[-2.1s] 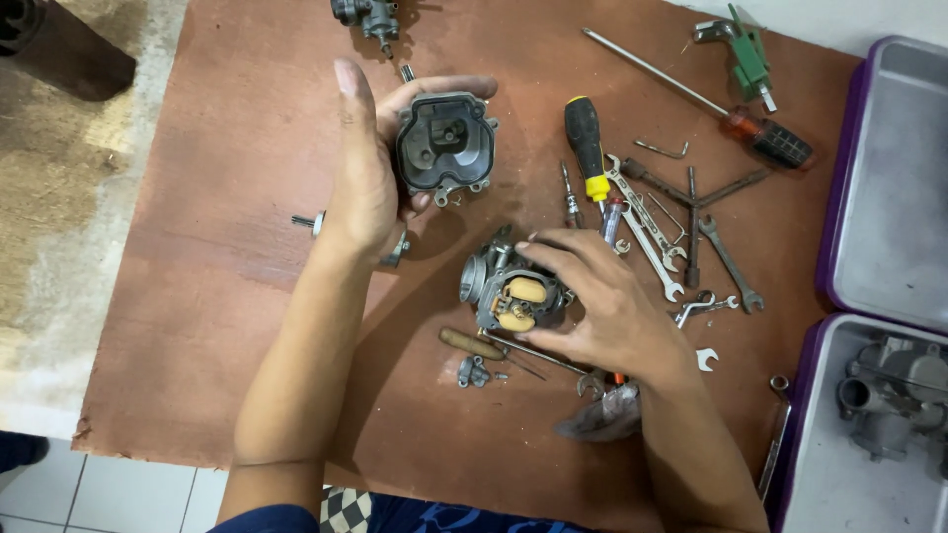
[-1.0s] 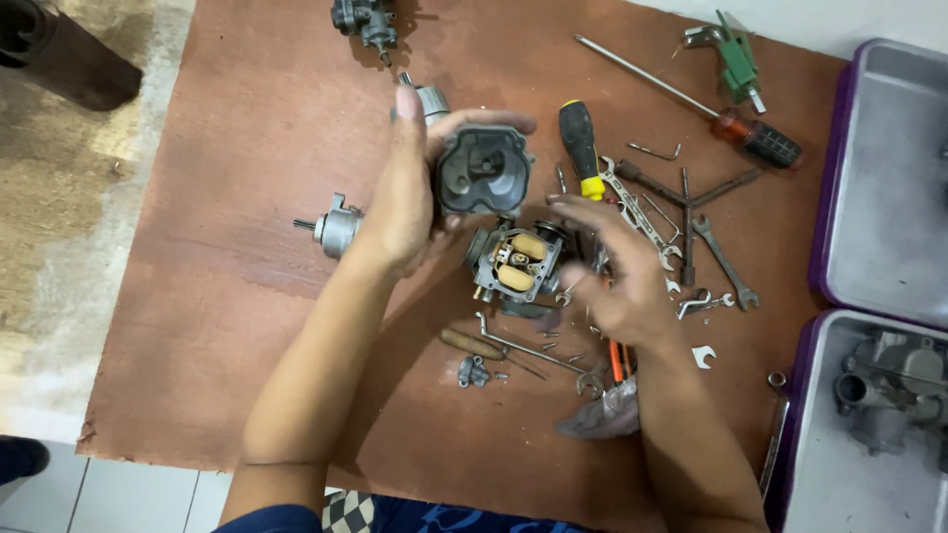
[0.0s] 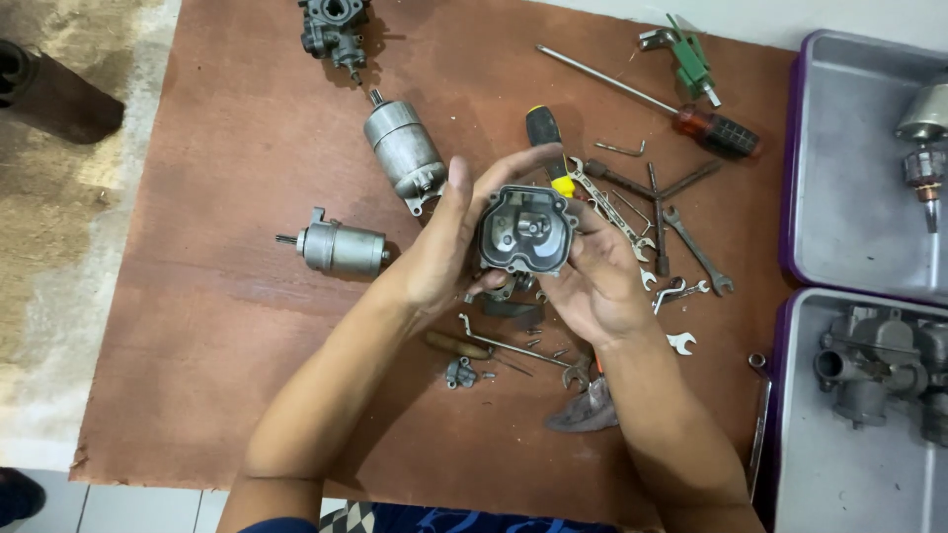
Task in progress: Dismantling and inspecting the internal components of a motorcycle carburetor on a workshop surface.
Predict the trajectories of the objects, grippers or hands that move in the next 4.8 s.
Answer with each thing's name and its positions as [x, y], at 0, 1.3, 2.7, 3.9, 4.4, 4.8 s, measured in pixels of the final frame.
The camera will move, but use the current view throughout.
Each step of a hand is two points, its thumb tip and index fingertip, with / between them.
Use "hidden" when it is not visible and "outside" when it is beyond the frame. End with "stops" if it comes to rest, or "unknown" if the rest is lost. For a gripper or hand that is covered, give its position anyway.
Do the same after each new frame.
gray metal carburetor float bowl: [526, 230] [569, 248] [563, 265] [552, 264] [549, 265] [568, 263]
left hand: [451, 154]/[557, 152] [329, 124]/[435, 80] [339, 124]/[449, 88] [347, 123]/[457, 88] [345, 124]/[457, 85] [361, 114]/[446, 80]
right hand: [578, 240]/[549, 200] [597, 280]/[604, 237] [581, 298]/[598, 265] [561, 299]/[583, 271] [554, 301]/[575, 274] [573, 297]/[596, 272]

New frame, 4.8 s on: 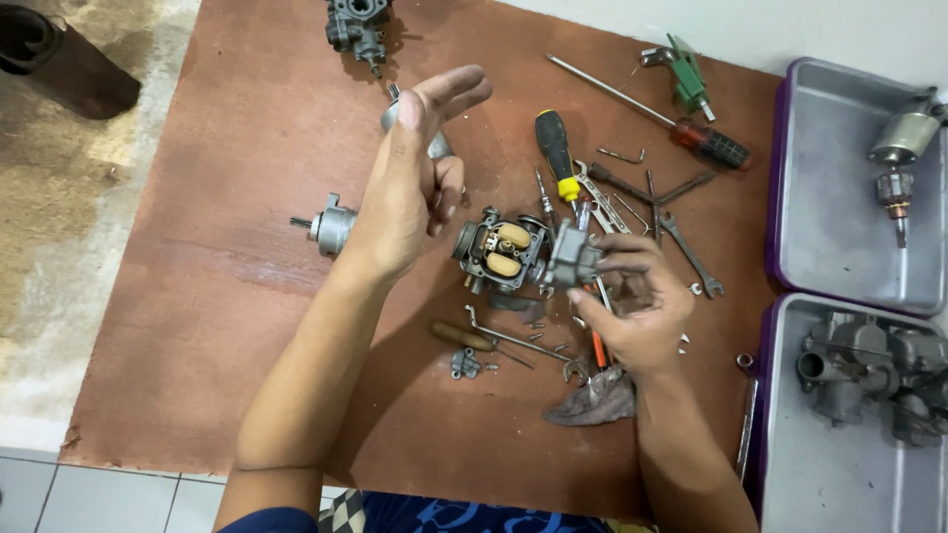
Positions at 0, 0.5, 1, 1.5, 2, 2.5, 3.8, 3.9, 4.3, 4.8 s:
gray metal carburetor float bowl: [572, 258] [562, 290] [550, 262] [505, 250] [498, 250] [496, 250] [495, 238] [496, 239] [493, 244] [500, 248]
left hand: [399, 94]/[469, 73] [376, 91]/[444, 60] [365, 83]/[435, 52] [346, 84]/[426, 43] [349, 85]/[429, 46] [343, 81]/[429, 43] [368, 90]/[435, 48] [369, 91]/[437, 50] [394, 107]/[454, 68] [498, 151]/[497, 101]
right hand: [576, 290]/[598, 267] [577, 320]/[587, 298] [570, 284]/[583, 259] [527, 268]/[528, 237] [517, 266]/[518, 235] [513, 271]/[512, 240] [519, 255]/[511, 225] [518, 254]/[511, 227] [512, 255]/[509, 236] [517, 266]/[518, 244]

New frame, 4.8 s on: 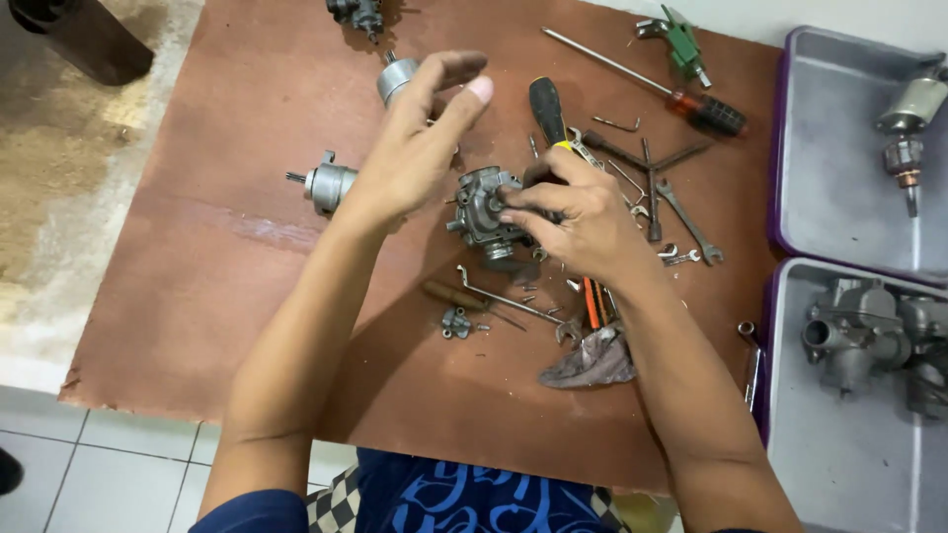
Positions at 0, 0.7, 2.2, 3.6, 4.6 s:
gray metal carburetor float bowl: [490, 201] [502, 202] [492, 184] [548, 238] [611, 218]
carburetor body with yellow floats: [489, 216] [497, 222] [495, 201] [600, 137] [654, 96]
left hand: [481, 91]/[483, 56] [525, 159]/[521, 148] [515, 188]/[469, 133] [527, 251]/[560, 74] [562, 312]/[574, 54]
right hand: [507, 220]/[508, 197] [517, 211]/[518, 183] [515, 188]/[505, 169] [522, 235]/[641, 210] [572, 282]/[733, 151]

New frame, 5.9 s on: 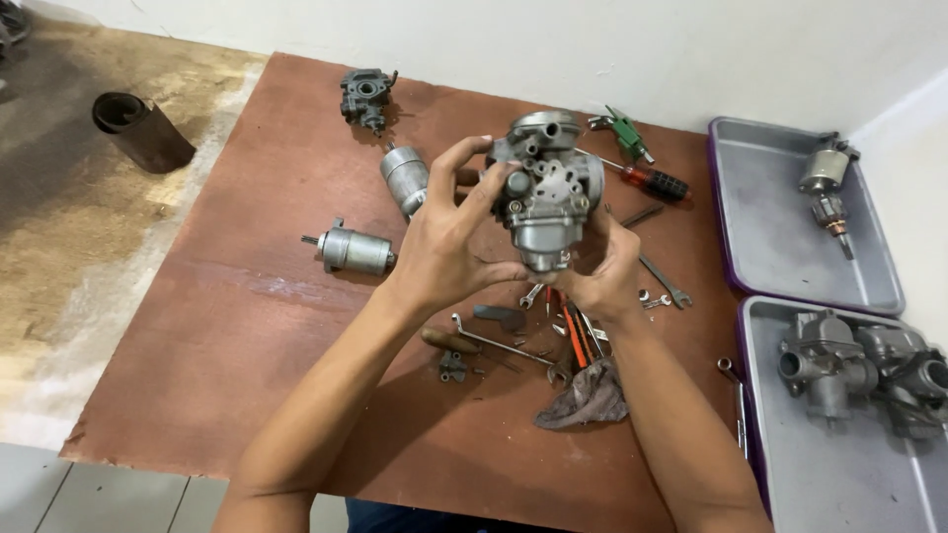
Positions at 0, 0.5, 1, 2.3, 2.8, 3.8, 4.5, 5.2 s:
gray metal carburetor float bowl: [544, 241] [527, 214] [513, 220] [494, 230] [490, 231] [491, 253] [491, 259] [482, 279]
carburetor body with yellow floats: [545, 175] [501, 201] [490, 215] [490, 257] [483, 260] [479, 278] [479, 279] [482, 297]
left hand: [531, 275]/[512, 162] [540, 261]/[475, 185] [534, 257]/[468, 216] [496, 232]/[461, 260] [491, 233]/[463, 251] [484, 245]/[471, 252] [486, 255]/[474, 257] [469, 289]/[483, 253]
right hand: [536, 274]/[545, 210] [545, 233]/[530, 233] [539, 229]/[521, 252] [529, 247]/[524, 262] [531, 251]/[522, 198] [533, 280]/[527, 241] [524, 356]/[517, 348] [528, 271]/[529, 260]

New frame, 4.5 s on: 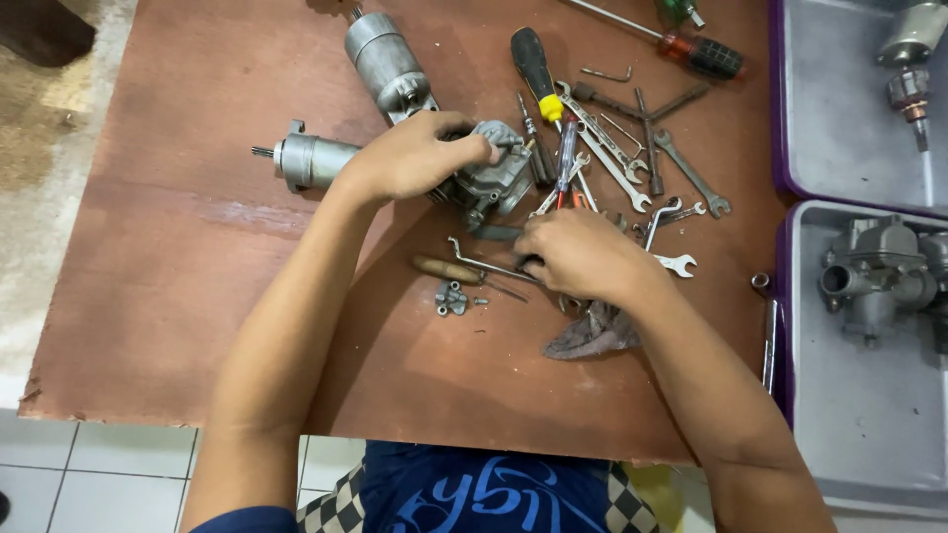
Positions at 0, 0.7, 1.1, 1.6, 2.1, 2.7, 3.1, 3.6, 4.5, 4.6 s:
gray metal carburetor float bowl: [496, 155] [486, 182] [485, 181] [483, 177] [485, 169] stops
carburetor body with yellow floats: [481, 182] [486, 206] [484, 206] [482, 203] stops
small metal screw: hidden [530, 173] [513, 166] [518, 153] [518, 156] [517, 159] [518, 156] [517, 156] hidden hidden
left hand: [490, 152]/[476, 151] [469, 199]/[486, 146] [468, 202]/[481, 146] [470, 184]/[478, 138] [476, 174]/[477, 134] stops
right hand: [535, 270]/[527, 260] [545, 174]/[547, 160] [538, 178]/[525, 166] [546, 164]/[521, 144] [533, 164]/[529, 149] [527, 167]/[527, 154] [532, 163]/[525, 148] [530, 163]/[524, 153] [560, 277]/[556, 272] [565, 275]/[556, 273]

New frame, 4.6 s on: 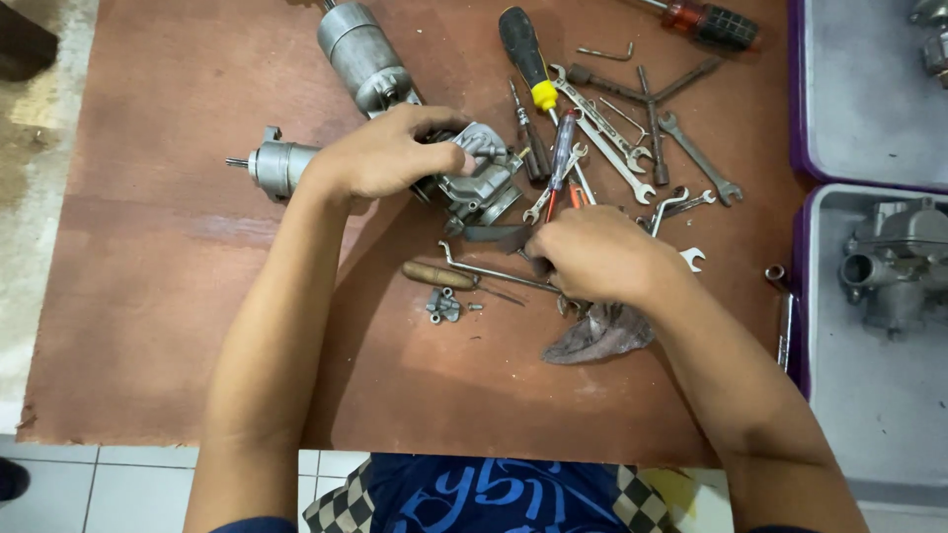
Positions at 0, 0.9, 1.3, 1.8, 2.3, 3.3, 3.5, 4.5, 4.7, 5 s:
gray metal carburetor float bowl: [478, 161] [480, 161] [478, 160] [482, 160] [483, 164] [482, 181] [479, 193] [458, 211] stops
carburetor body with yellow floats: [474, 191] [466, 192] [460, 193] [463, 191] [474, 195] [480, 204] [475, 208] [452, 189] stops
small metal screw: hidden hidden hidden hidden hidden [534, 214] [532, 232] [455, 168] [451, 172] hidden
left hand: [463, 167]/[464, 125] [468, 165]/[477, 133] [469, 166]/[478, 139] [469, 164]/[474, 132] [469, 164]/[476, 134] [466, 177]/[481, 100] [456, 204]/[500, 136] [422, 230]/[486, 171] [426, 229]/[478, 182] [431, 228]/[481, 177]
right hand: [565, 271]/[555, 269] [493, 211]/[490, 193] [488, 210]/[474, 204] [514, 224]/[479, 208] [519, 260]/[536, 249] [542, 215]/[539, 206] [543, 234]/[537, 226] [474, 174]/[464, 165] stops

